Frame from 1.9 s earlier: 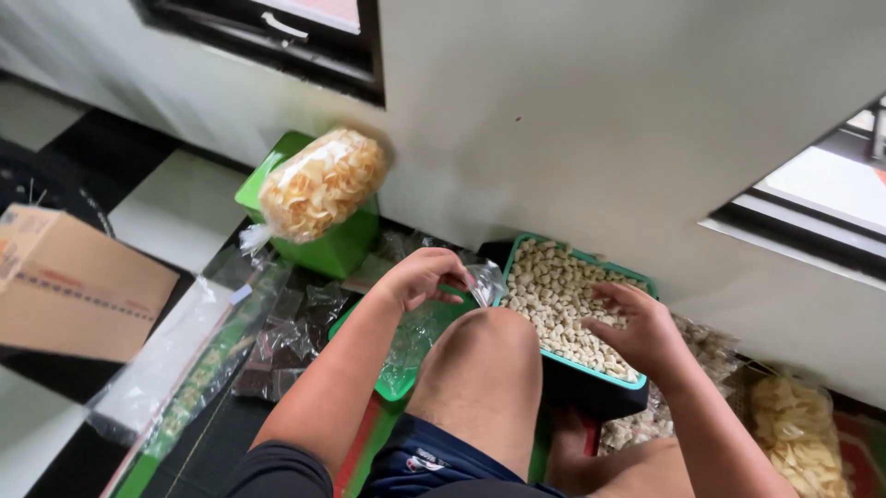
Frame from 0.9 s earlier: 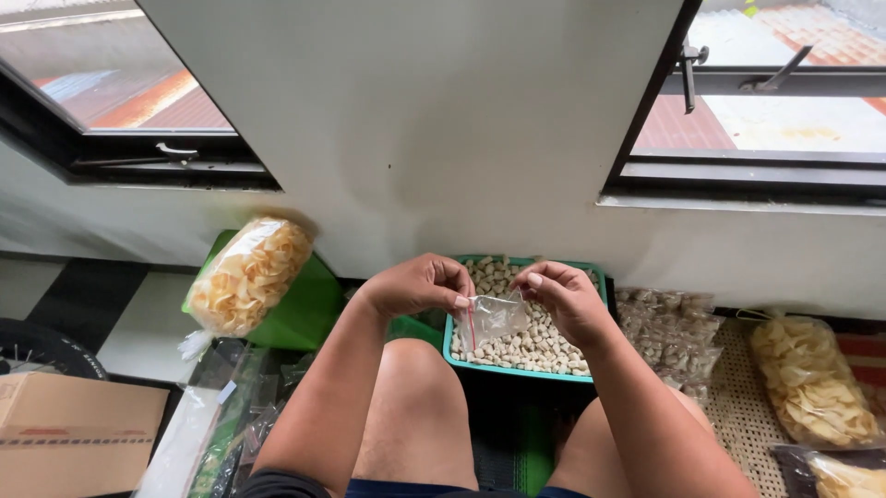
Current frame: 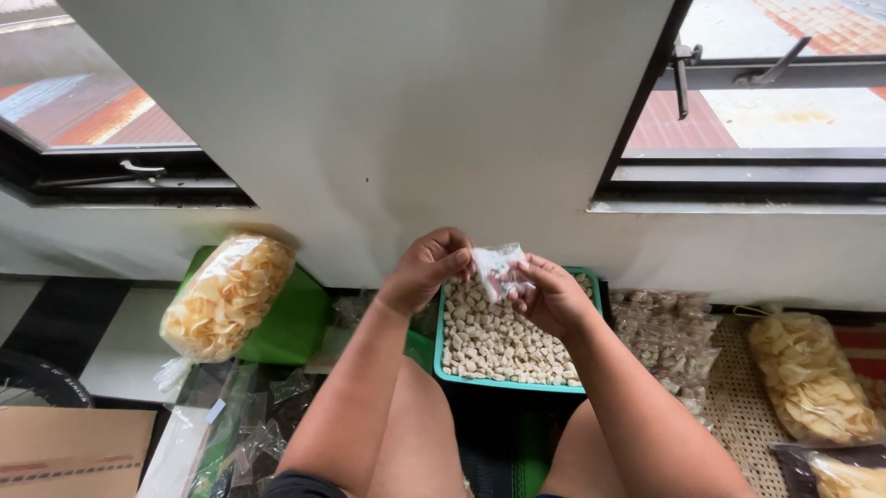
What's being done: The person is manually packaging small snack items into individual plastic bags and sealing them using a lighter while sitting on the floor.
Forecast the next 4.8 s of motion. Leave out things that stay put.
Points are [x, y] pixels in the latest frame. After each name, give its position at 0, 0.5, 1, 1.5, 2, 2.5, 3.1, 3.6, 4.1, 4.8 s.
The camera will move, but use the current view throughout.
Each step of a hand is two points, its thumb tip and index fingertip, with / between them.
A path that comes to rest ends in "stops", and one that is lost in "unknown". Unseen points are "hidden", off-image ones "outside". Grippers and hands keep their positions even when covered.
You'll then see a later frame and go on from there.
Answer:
small clear zip bag: [500, 271] [504, 275] [491, 295] [460, 289] [454, 292] [458, 293] [494, 305] [483, 299] [451, 285] [434, 291]
left hand: [474, 262]/[472, 254] [534, 295]/[517, 247] [504, 306]/[501, 288] [474, 299]/[468, 288] [472, 299]/[465, 289] [475, 298]/[469, 291] [505, 311]/[494, 305] [494, 303]/[486, 299] [465, 293]/[459, 285] [448, 298]/[443, 290]
right hand: [520, 264]/[510, 265] [527, 263]/[514, 275] [518, 310]/[496, 292] [535, 301]/[532, 297] [527, 319]/[531, 319] [513, 292]/[519, 286] [494, 311]/[502, 305] [494, 302]/[483, 311] [488, 341]/[485, 335] [495, 308]/[496, 307]

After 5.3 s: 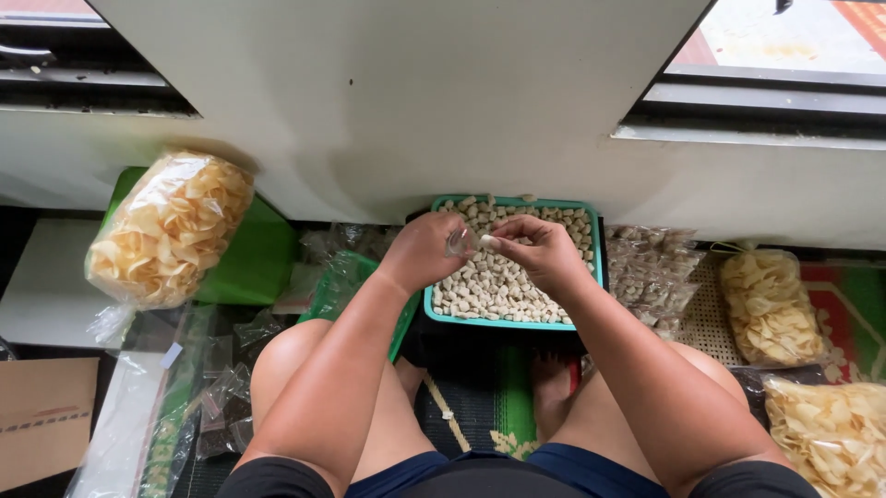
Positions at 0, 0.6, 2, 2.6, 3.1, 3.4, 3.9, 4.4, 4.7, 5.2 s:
small clear zip bag: [461, 242] [488, 241] [417, 229] [442, 227] [472, 253] [473, 258] [436, 234] [422, 238] [421, 237] [446, 233]
left hand: [469, 246]/[463, 242] [484, 255]/[475, 253] [433, 236]/[423, 226] [464, 239]/[457, 231] [484, 270]/[463, 265] [479, 268]/[467, 271] [447, 250]/[449, 241] [434, 251]/[431, 242] [434, 254]/[427, 244] [458, 246]/[456, 240]
right hand: [488, 245]/[493, 236] [471, 259]/[475, 263] [447, 290]/[448, 284] [480, 221]/[487, 214] [478, 255]/[474, 249] [476, 261]/[475, 265] [478, 219]/[477, 221] [453, 267]/[456, 263] [448, 265]/[455, 261] [481, 221]/[486, 212]

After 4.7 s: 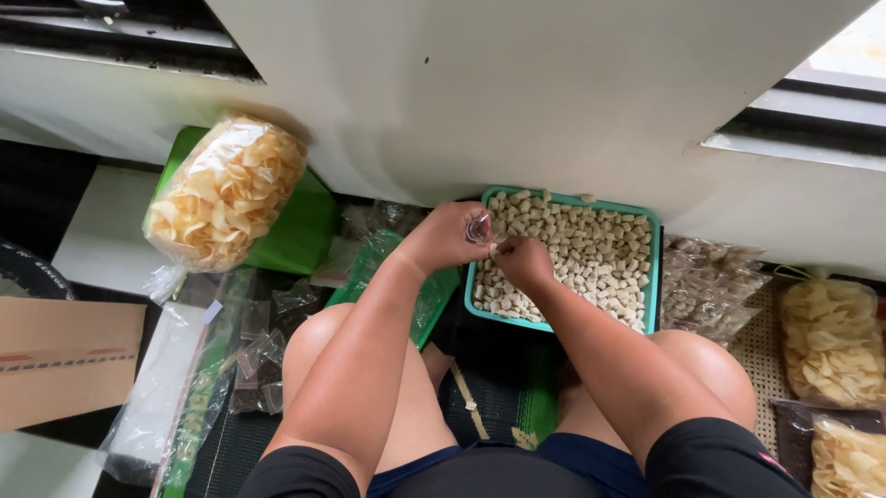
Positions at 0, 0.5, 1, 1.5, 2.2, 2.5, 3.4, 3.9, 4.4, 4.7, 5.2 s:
small clear zip bag: [478, 228] [506, 227] [559, 266] [558, 251] [515, 217] [495, 209] [548, 249] [563, 256] [527, 222] [517, 217] [504, 211]
left hand: [490, 247]/[483, 236] [517, 243]/[516, 236] [563, 288]/[557, 281] [567, 274]/[564, 263] [525, 233]/[521, 225] [506, 229]/[502, 220] [554, 269]/[552, 256] [573, 278]/[567, 270] [538, 240]/[532, 233] [531, 228]/[523, 224] [520, 226]/[513, 220]
right hand: [495, 257]/[501, 252] [544, 219]/[549, 208] [554, 270]/[560, 264] [561, 248]/[562, 243] [520, 278]/[515, 268] [511, 270]/[512, 266] [559, 253]/[565, 240] [557, 265]/[555, 266] [578, 205]/[567, 209] [537, 234]/[540, 229] [520, 274]/[544, 273]

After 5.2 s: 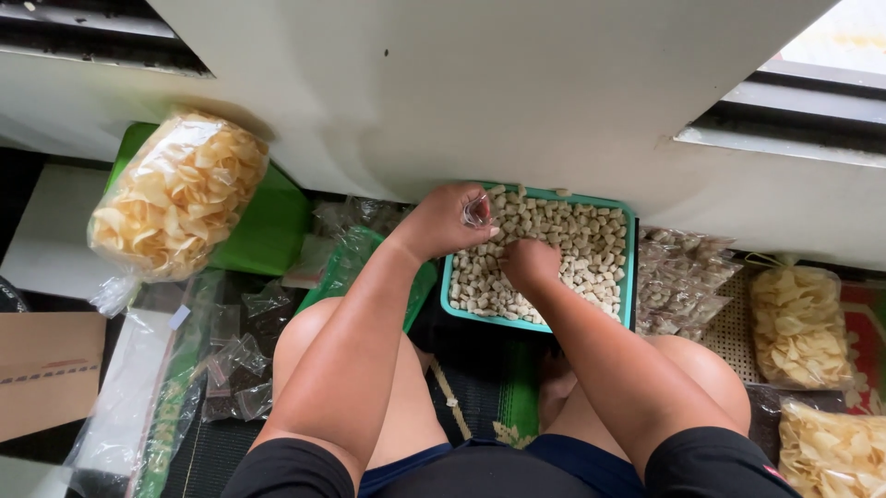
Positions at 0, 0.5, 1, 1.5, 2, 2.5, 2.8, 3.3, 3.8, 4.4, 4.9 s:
small clear zip bag: [475, 210] [473, 220] [506, 251] [507, 243] [471, 217] [456, 220] [466, 222] [511, 258] [522, 268] [473, 236] [462, 229]
small beige snack piece: hidden hidden hidden hidden hidden hidden [500, 223] [517, 252] [495, 241] [470, 228] [459, 221]
left hand: [491, 226]/[483, 220] [494, 240]/[488, 226] [522, 265]/[514, 260] [516, 257]/[512, 251] [485, 235]/[480, 225] [474, 241]/[472, 228] [484, 245]/[483, 230] [529, 279]/[522, 269] [535, 295]/[526, 281] [492, 255]/[485, 237] [484, 252]/[476, 226]
right hand: [496, 270]/[521, 268] [502, 231]/[510, 227] [507, 253]/[512, 239] [511, 244]/[506, 246] [501, 242]/[495, 233] [498, 253]/[498, 243] [502, 228]/[505, 216] [529, 259]/[531, 243] [524, 263]/[526, 260] [528, 239]/[525, 233] [479, 248]/[474, 244]

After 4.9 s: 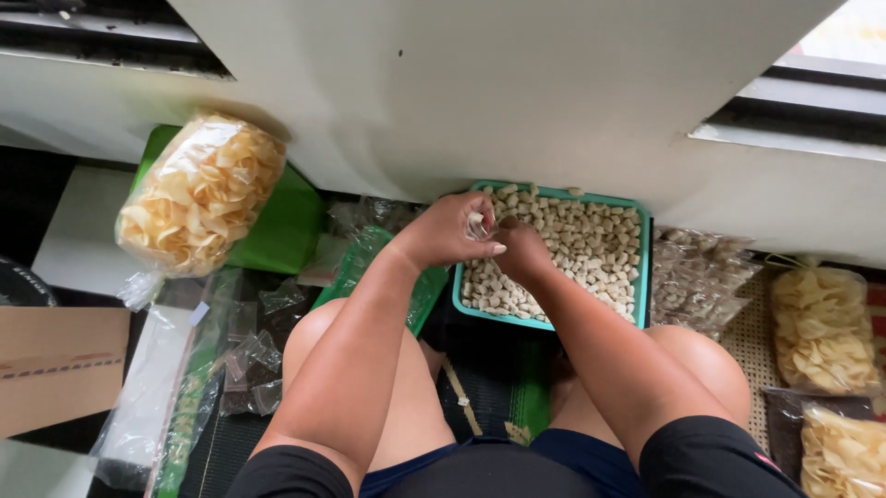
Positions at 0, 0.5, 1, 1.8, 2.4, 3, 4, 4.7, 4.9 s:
small clear zip bag: [478, 225] [478, 231] [506, 248] [530, 272] [514, 273] [517, 267] [532, 262] [819, 260] [784, 326]
small beige snack piece: hidden [502, 212] [516, 245] hidden hidden hidden hidden hidden hidden
left hand: [500, 248]/[492, 223] [496, 253]/[490, 229] [512, 265]/[513, 243] [545, 315]/[531, 263] [527, 261]/[527, 251] [530, 241]/[521, 239] [542, 230]/[539, 226] [566, 303]/[550, 290] [558, 302]/[541, 289]
right hand: [493, 245]/[488, 242] [504, 221]/[506, 206] [515, 253]/[524, 236] [533, 285]/[527, 277] [539, 255]/[532, 267] [538, 252]/[538, 251] [541, 244]/[544, 234] [854, 254]/[851, 257] [802, 317]/[802, 315]

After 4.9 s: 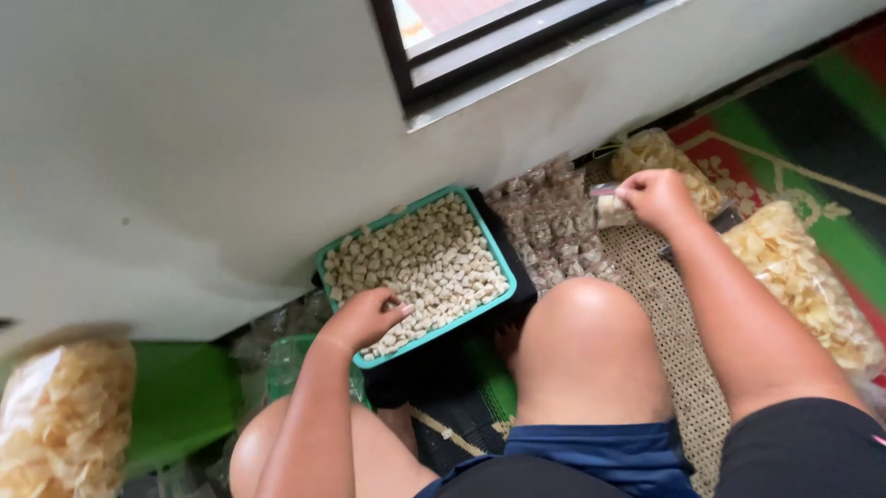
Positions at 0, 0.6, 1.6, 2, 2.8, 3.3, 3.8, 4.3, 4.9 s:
small clear zip bag: [612, 206] [555, 230] hidden hidden hidden hidden hidden hidden hidden
small clear zip bag: hidden hidden hidden hidden hidden hidden [301, 395] [220, 351] [304, 282]
left hand: [409, 313]/[400, 309] [379, 311]/[371, 307] [386, 298]/[391, 291] [203, 375]/[213, 373] [341, 398]/[346, 393] [353, 382]/[349, 374] [297, 388]/[300, 394] [197, 336]/[212, 341] [262, 258]/[306, 256]
right hand: [617, 191]/[616, 190] [549, 233]/[550, 232] [403, 253]/[400, 243] [436, 238]/[434, 221] [478, 257]/[471, 242] [497, 258]/[489, 245] [473, 260]/[467, 251] [381, 280]/[370, 263] [317, 307]/[303, 295]

